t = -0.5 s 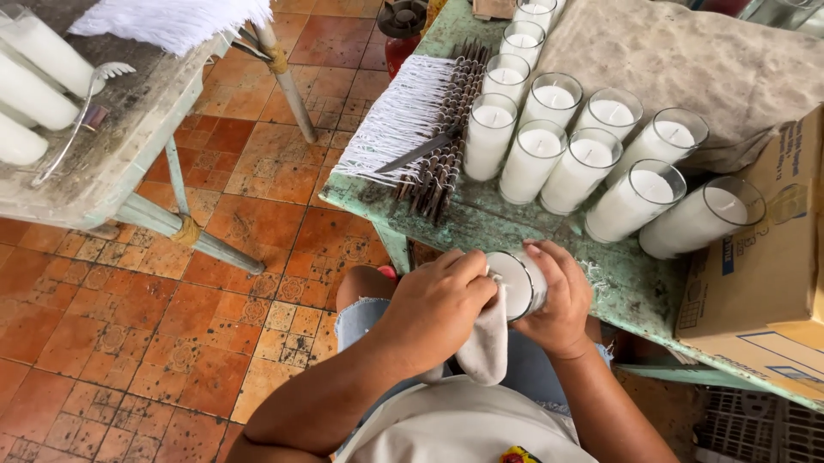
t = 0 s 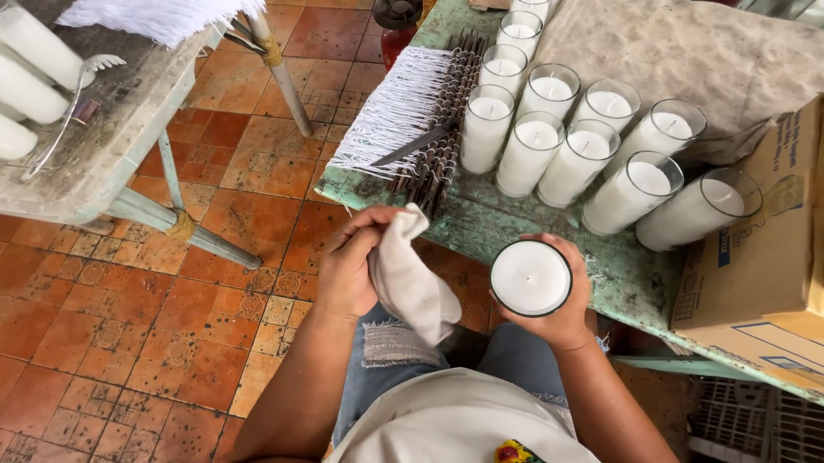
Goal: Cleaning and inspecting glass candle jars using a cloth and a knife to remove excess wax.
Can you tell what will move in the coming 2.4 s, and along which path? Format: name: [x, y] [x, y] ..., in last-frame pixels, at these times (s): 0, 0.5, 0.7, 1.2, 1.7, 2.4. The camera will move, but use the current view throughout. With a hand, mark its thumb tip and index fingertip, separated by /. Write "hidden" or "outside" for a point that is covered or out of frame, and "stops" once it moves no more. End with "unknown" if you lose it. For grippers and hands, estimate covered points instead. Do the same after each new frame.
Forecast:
white candle in glass jar: [530, 278] [507, 283] [509, 280] [503, 287] [518, 273] [497, 269]
off-white wiping cloth: [411, 277] [411, 284] [410, 278] [480, 261] [468, 302] [412, 221]
left hand: [384, 234]/[399, 220] [504, 282]/[493, 288] [494, 296]/[482, 307] [483, 281]/[482, 275] [471, 290]/[479, 288] [463, 265]/[467, 264]
right hand: [494, 300]/[549, 236] [479, 294]/[513, 241] [480, 300]/[520, 243] [473, 308]/[512, 244] [487, 291]/[537, 235] [481, 293]/[515, 237]

